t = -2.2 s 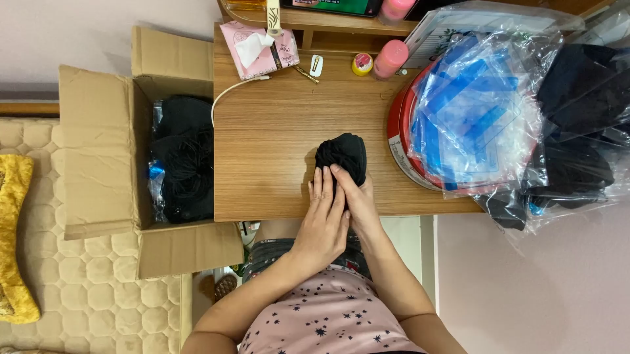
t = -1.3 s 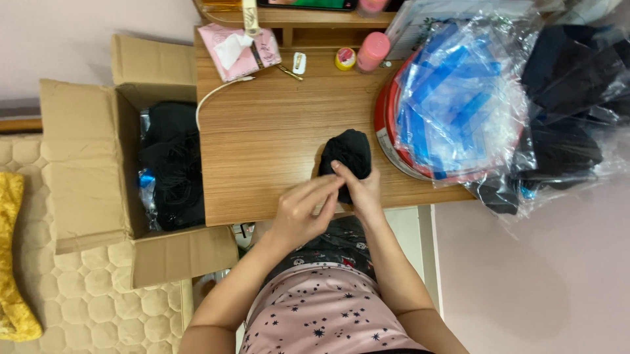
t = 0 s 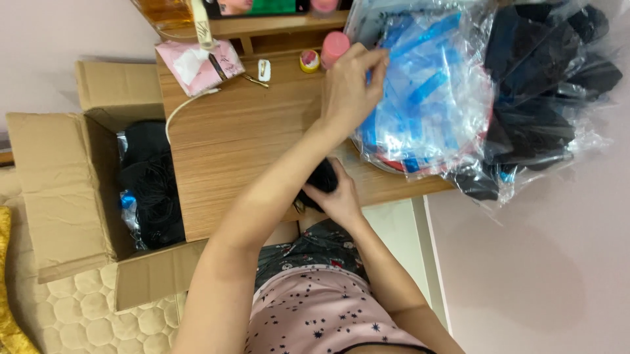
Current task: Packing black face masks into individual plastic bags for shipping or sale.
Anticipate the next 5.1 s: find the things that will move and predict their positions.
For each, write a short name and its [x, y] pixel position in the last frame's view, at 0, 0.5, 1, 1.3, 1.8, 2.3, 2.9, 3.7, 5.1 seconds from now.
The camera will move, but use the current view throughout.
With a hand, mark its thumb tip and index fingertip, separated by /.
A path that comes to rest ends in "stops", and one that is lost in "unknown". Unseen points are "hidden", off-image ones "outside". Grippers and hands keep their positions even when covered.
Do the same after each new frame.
stack of black face masks: [319, 181] [391, 157] [394, 166] [400, 170] [400, 150] [430, 148] [322, 176] [313, 176] [309, 178]
clear plastic bag with blue strip: [418, 84] [438, 68] [426, 60] [457, 55] [507, 32] [297, 92] [262, 142] [260, 140] [271, 157]
left hand: [382, 63]/[387, 56] [410, 74]/[417, 76] [442, 62]/[444, 72] [479, 50]/[481, 67] outside/[462, 25] [251, 116]/[248, 103] [294, 172]/[283, 156] [283, 172]/[283, 169] [260, 175]/[252, 161]
right hand: [305, 188]/[316, 161] [376, 162]/[398, 130] [380, 157]/[395, 140] [387, 160]/[401, 143] [384, 155]/[400, 141] [409, 153]/[433, 137] [310, 193]/[321, 153] [302, 186]/[311, 165] [298, 174]/[308, 161]

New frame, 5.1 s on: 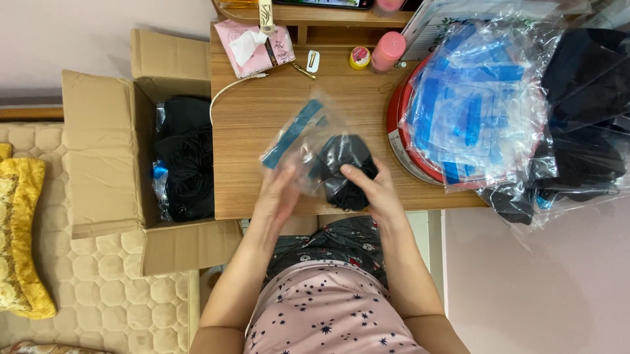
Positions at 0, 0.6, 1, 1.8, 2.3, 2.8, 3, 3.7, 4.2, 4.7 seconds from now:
stack of black face masks: [345, 171] [332, 167] [331, 164] [310, 164] [316, 160] [320, 162] [319, 160] [317, 177] [320, 179] [327, 186]
clear plastic bag with blue strip: [310, 146] [295, 147] [305, 155] [309, 166] [314, 162] [318, 164] [318, 161] [314, 177] [316, 179] [325, 184]
left hand: [299, 161]/[290, 147] [314, 173]/[305, 159] [324, 174]/[316, 166] [329, 184]/[327, 176] [323, 172]/[333, 171] [303, 187]/[284, 146] [311, 184]/[291, 113] [321, 197]/[316, 158] [324, 192]/[319, 171] [335, 195]/[330, 180]
right hand: [336, 165]/[346, 154] [339, 185]/[350, 150] [347, 184]/[356, 156] [337, 184]/[339, 164] [338, 187]/[345, 164] [359, 159]/[344, 151] [341, 170]/[360, 129] [325, 208]/[361, 137] [330, 191]/[336, 172] [331, 198]/[340, 181]

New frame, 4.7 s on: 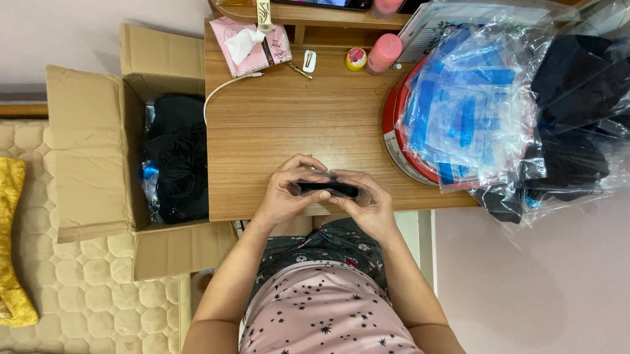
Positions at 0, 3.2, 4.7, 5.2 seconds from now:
stack of black face masks: [324, 187] [532, 109] hidden hidden
clear plastic bag with blue strip: [322, 185] [531, 112] hidden hidden
left hand: [332, 195]/[327, 180] [113, 171]/[107, 162] [176, 127]/[170, 115] [182, 147]/[171, 131]
right hand: [328, 198]/[337, 182] [566, 126]/[538, 119] [299, 197]/[292, 193] [302, 196]/[295, 192]

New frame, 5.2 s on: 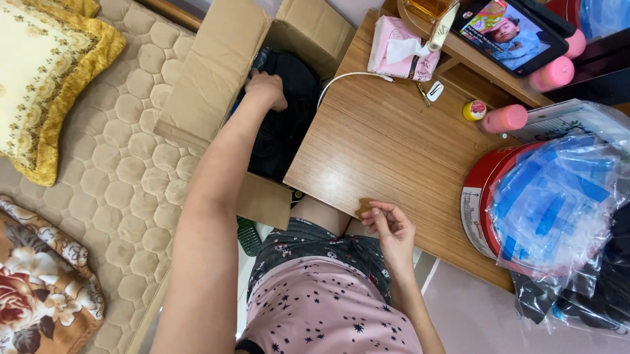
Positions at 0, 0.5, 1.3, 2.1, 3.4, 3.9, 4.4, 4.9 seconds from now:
stack of black face masks: [275, 120] [267, 126] [272, 117] [273, 115] [390, 180] [405, 187] [406, 189] [412, 199]
left hand: [275, 105]/[271, 85] [258, 114]/[271, 102] [309, 77]/[282, 89] [297, 111]/[293, 93] [376, 207]/[403, 150] [380, 196]/[414, 156] [380, 193]/[409, 146] [376, 201]/[421, 173]
right hand: [375, 210]/[370, 203] [377, 208]/[372, 201] [378, 207]/[374, 200] [380, 210]/[375, 204] [370, 196]/[388, 174] [381, 203]/[400, 184] [388, 200]/[399, 183] [434, 201]/[404, 184]

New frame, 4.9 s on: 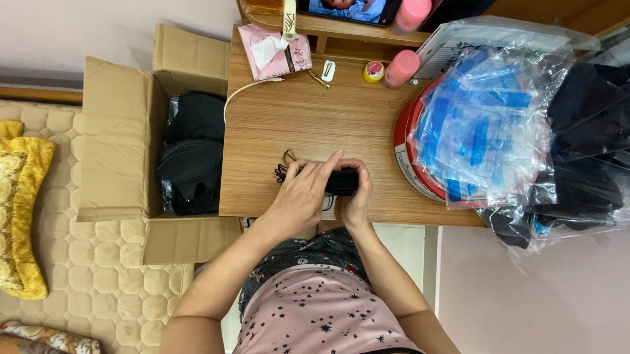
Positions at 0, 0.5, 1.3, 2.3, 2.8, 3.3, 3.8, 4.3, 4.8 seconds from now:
stack of black face masks: [330, 181] [327, 178] [380, 149] [317, 166] [317, 167] [315, 169] [266, 157] [276, 156] [297, 155]
left hand: [318, 192]/[339, 151] [306, 193]/[331, 149] [313, 183]/[304, 152] [316, 173]/[307, 165] [319, 176]/[312, 167] [320, 186]/[308, 170] [274, 170]/[262, 157] [286, 171]/[274, 159] [306, 171]/[293, 159]
right hand: [365, 170]/[335, 166] [363, 178]/[329, 164] [378, 153]/[397, 152] [337, 167]/[355, 142] [338, 170]/[339, 163] [354, 169]/[356, 169] [387, 148]/[391, 147] [373, 146]/[375, 147] [370, 149]/[375, 145]

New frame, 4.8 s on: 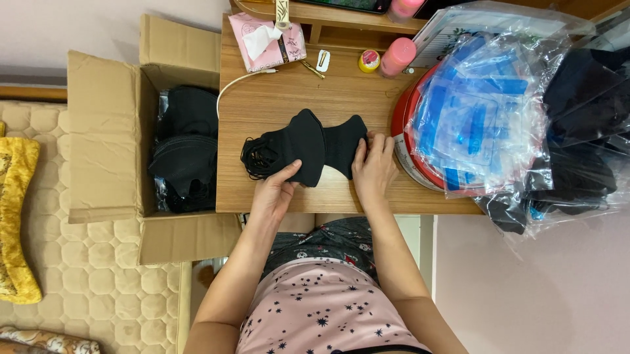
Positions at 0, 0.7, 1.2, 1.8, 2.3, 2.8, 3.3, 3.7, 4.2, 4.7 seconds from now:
stack of black face masks: [290, 149] [291, 151] [291, 152] [267, 152] [263, 152] [286, 151] [298, 156] stops
single black face mask: hidden hidden [310, 143] [348, 133] [343, 142] [343, 142] [346, 137] stops
left hand: [300, 165]/[286, 153] [304, 170]/[290, 158] [303, 171]/[288, 157] [277, 169]/[267, 158] [270, 167]/[261, 157] [295, 167]/[282, 152] [307, 177]/[293, 163] stops
right hand: [364, 141]/[369, 136] [315, 158]/[325, 130] [311, 163]/[310, 157] [365, 141]/[369, 139] [357, 147]/[367, 138] [354, 149]/[371, 133] [323, 159]/[334, 131] [314, 165]/[322, 137] [313, 168]/[313, 160] [326, 166]/[325, 163]

